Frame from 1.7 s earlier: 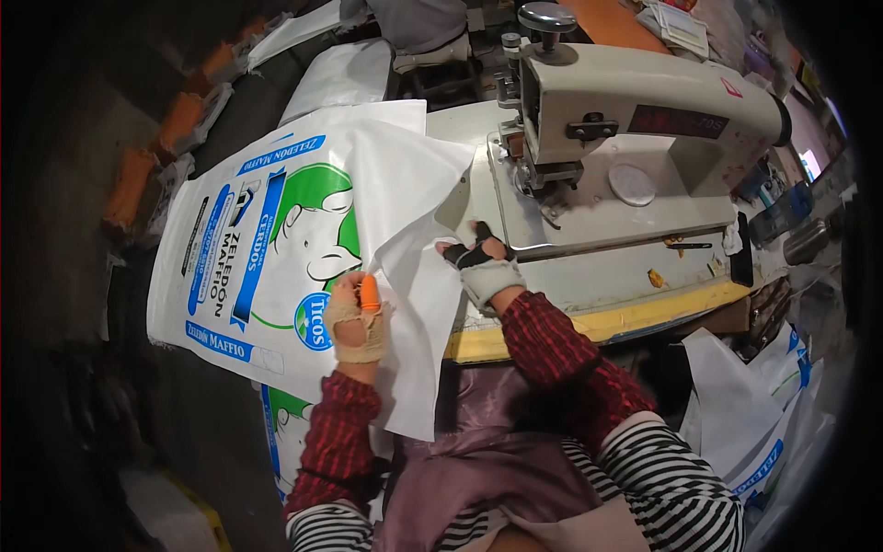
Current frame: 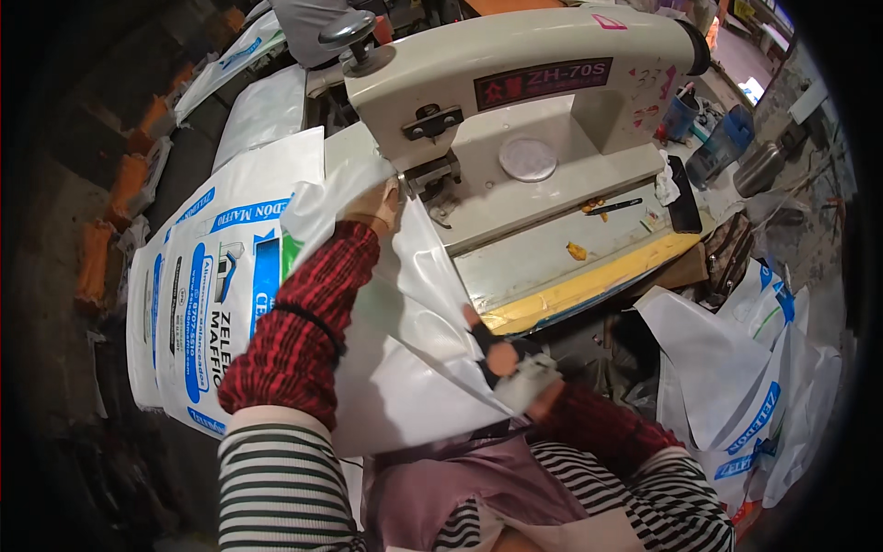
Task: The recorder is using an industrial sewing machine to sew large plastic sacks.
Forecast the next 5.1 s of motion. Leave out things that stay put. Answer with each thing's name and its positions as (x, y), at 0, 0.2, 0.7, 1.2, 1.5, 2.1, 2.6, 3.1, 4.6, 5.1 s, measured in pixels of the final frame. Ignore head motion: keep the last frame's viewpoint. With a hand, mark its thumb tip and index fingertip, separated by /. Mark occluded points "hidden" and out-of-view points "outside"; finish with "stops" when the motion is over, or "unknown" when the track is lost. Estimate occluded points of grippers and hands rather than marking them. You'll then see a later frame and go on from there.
white plastic sack with pig print: (317, 297) (328, 274) (330, 288) (329, 268) (328, 269) (331, 253) (324, 266) (320, 226) (214, 326) (231, 496)
left hand: (403, 191)/(397, 174) (389, 247)/(375, 248) (417, 469)/(414, 460) (475, 441)/(469, 423) (490, 469)/(484, 457) (414, 361)/(431, 338) (416, 459)/(410, 450) (467, 312)/(461, 296) (201, 456)/(205, 459) outside
right hand: (498, 373)/(495, 352) (479, 332)/(481, 318) (479, 372)/(477, 356) (440, 310)/(449, 259) (465, 359)/(471, 343) (478, 358)/(470, 303) (469, 323)/(459, 263) (476, 252)/(468, 234) outside (312, 336)/(301, 331)

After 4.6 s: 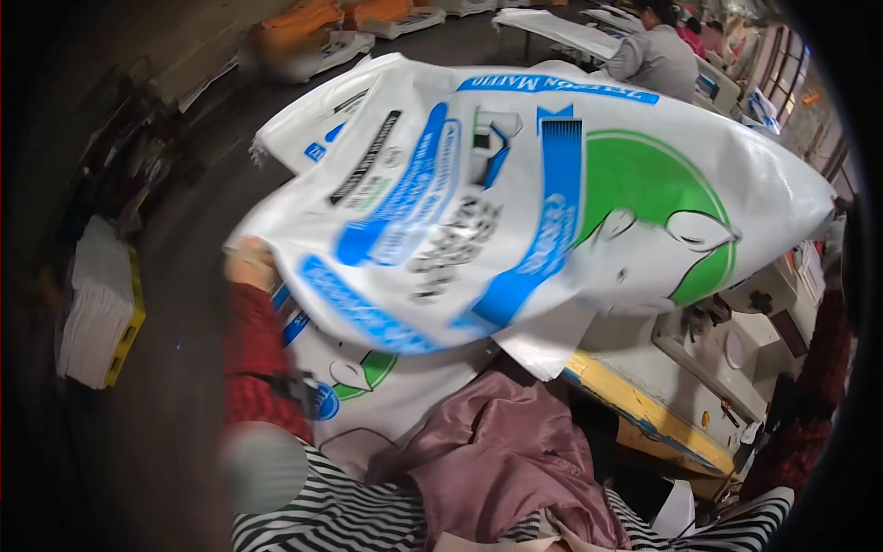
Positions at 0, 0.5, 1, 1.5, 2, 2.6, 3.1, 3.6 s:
white plastic sack with pig print: (538, 207) (198, 359) (321, 339) (362, 336) (553, 456) stops
white plastic sack with pig print: (324, 117) (324, 117) (324, 117) (324, 117) (324, 117) (479, 184) (478, 206) (502, 210)
left hand: (255, 249)/(252, 256) (128, 401)/(156, 368) (279, 454)/(274, 450) (320, 443)/(311, 442) (407, 333)/(411, 340) (422, 250)/(416, 262) (388, 262)/(381, 258) (600, 310)/(601, 286)
right hand: (811, 194)/(809, 177) (521, 288)/(512, 273) (505, 380)/(507, 374) (513, 374)/(514, 366) (508, 399)/(504, 385) (572, 316)/(568, 291) (570, 375)/(568, 369) (586, 396)/(585, 397)

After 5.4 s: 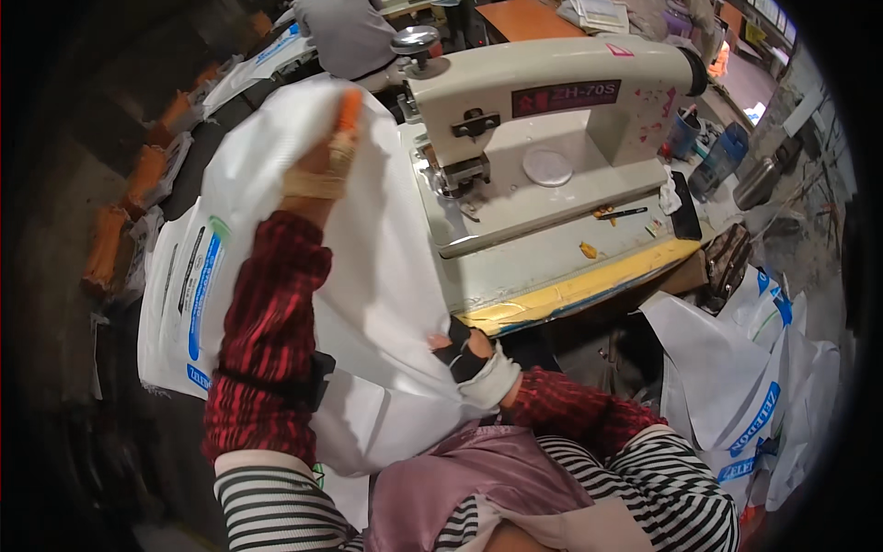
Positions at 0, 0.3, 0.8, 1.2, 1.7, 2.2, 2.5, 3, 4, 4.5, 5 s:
white plastic sack with pig print: (317, 276) (352, 300) (337, 262) (346, 269) (350, 264) (346, 274) (358, 265) (329, 257) (269, 231) (221, 262) (231, 416)
left hand: (347, 120)/(339, 106) (447, 210)/(440, 212) (378, 295)/(368, 302) (440, 434)/(441, 418) (495, 430)/(489, 418) (501, 436)/(495, 419) (405, 339)/(411, 324) (478, 445)/(476, 428) (292, 238)/(290, 219) (282, 360)/(260, 350) outside/(195, 541)
right hand: (435, 340)/(438, 325) (512, 367)/(506, 349) (473, 296)/(464, 272) (485, 343)/(483, 293) (453, 275)/(466, 235) (477, 360)/(494, 349) (486, 359)/(489, 334) (466, 304)/(464, 269) (366, 222)/(351, 179) outside (287, 173)/(285, 166)

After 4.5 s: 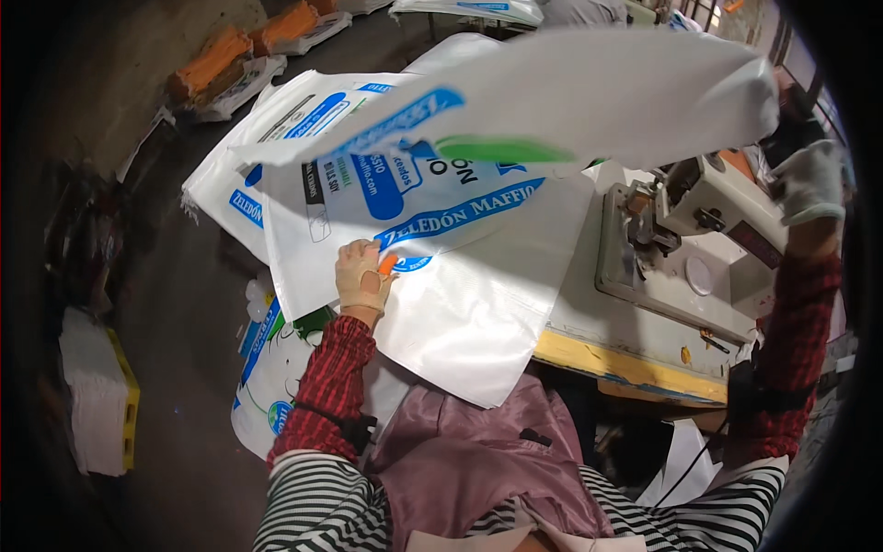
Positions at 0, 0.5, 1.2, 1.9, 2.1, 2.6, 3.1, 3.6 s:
white plastic sack with pig print: (476, 145) (237, 309) (298, 364) (311, 371) (319, 372) (420, 402) stops
white plastic sack with pig print: (441, 297) (441, 297) (441, 297) (441, 297) (441, 297) (441, 297) (442, 195) (470, 203)
left hand: (393, 269)/(379, 245) (118, 383)/(137, 369) (271, 448)/(269, 438) (328, 492)/(318, 486) (341, 511)/(337, 501) (426, 349)/(415, 326) (529, 259)/(527, 261) (441, 209)/(447, 210)
right hand: (783, 121)/(782, 109) (581, 129)/(576, 120) (467, 358)/(472, 352) (467, 329)/(474, 316) (463, 322)/(470, 308) (474, 370)/(473, 353) (564, 330)/(564, 314) (565, 325)/(571, 326)

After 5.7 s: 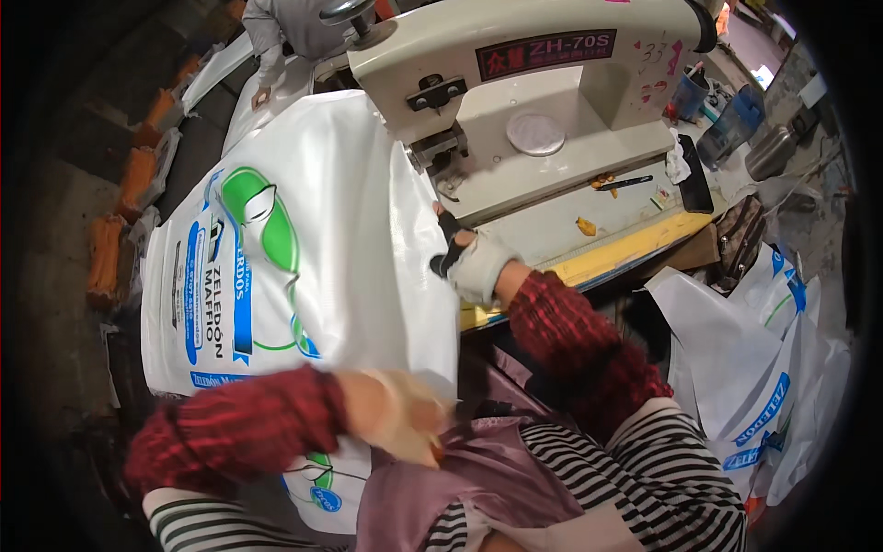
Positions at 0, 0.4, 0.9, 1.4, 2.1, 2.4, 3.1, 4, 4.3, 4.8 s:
white plastic sack with pig print: (310, 262) (297, 239) (318, 269) (302, 269) (317, 265) (298, 252) (306, 258) (236, 202) (154, 330) (143, 349)
left hand: (429, 442)/(421, 416) (265, 333)/(261, 316) (483, 457)/(479, 449) (413, 421)/(406, 404) (467, 458)/(460, 443) (383, 390)/(358, 368) (463, 392)/(457, 382) (269, 225)/(264, 208) (183, 321)/(167, 305) (255, 385)/(265, 390)
right hand: (448, 269)/(441, 235) (453, 283)/(452, 253) (466, 331)/(470, 302) (444, 274)/(443, 250) (444, 266)/(454, 260) (460, 336)/(464, 323) (447, 274)/(449, 242) (426, 220)/(422, 187) (275, 241)/(269, 219) outside

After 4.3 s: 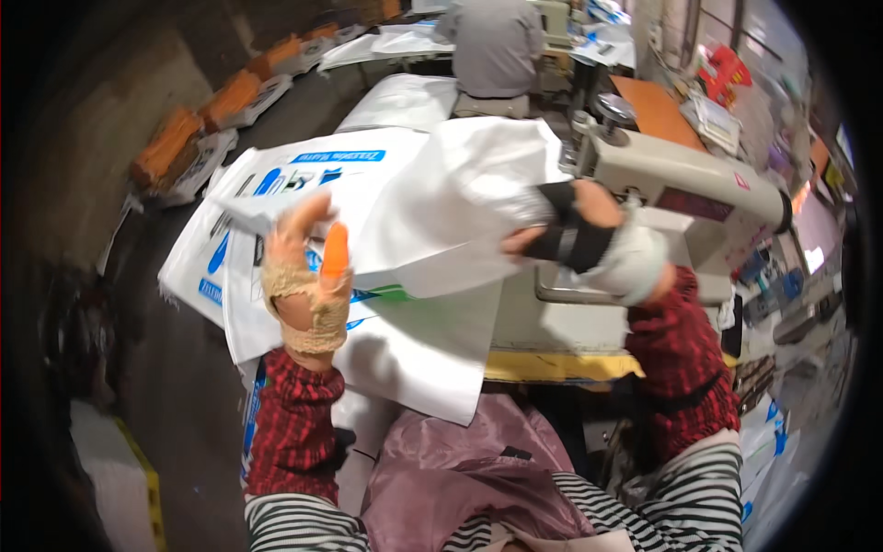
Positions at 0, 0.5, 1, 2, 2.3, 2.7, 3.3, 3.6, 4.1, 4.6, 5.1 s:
white plastic sack with pig print: (393, 228) (256, 252) (255, 332) (291, 431) (285, 432) (298, 414) stops
white plastic sack with pig print: (297, 172) (297, 172) (297, 172) (297, 172) (297, 172) (297, 172) (358, 252) (366, 249) (379, 254) (380, 263) (426, 278)
left hand: (351, 239)/(346, 213) (288, 337)/(295, 347) (103, 412)/(106, 406) (312, 527)/(308, 527) (335, 512)/(324, 507) (341, 460)/(341, 462) (455, 282)/(448, 283) (448, 269)/(445, 275) (362, 279)/(356, 276) (446, 219)/(427, 222) (531, 200)/(529, 183)
right hand: (541, 234)/(530, 213) (719, 40)/(716, 29) (569, 52)/(553, 57) (453, 377)/(455, 370) (457, 374)/(459, 367) (438, 379)/(438, 371) (499, 439)/(473, 417) (482, 290)/(484, 266) (513, 329)/(527, 313) (551, 322)/(546, 302) (544, 403)/(542, 382)

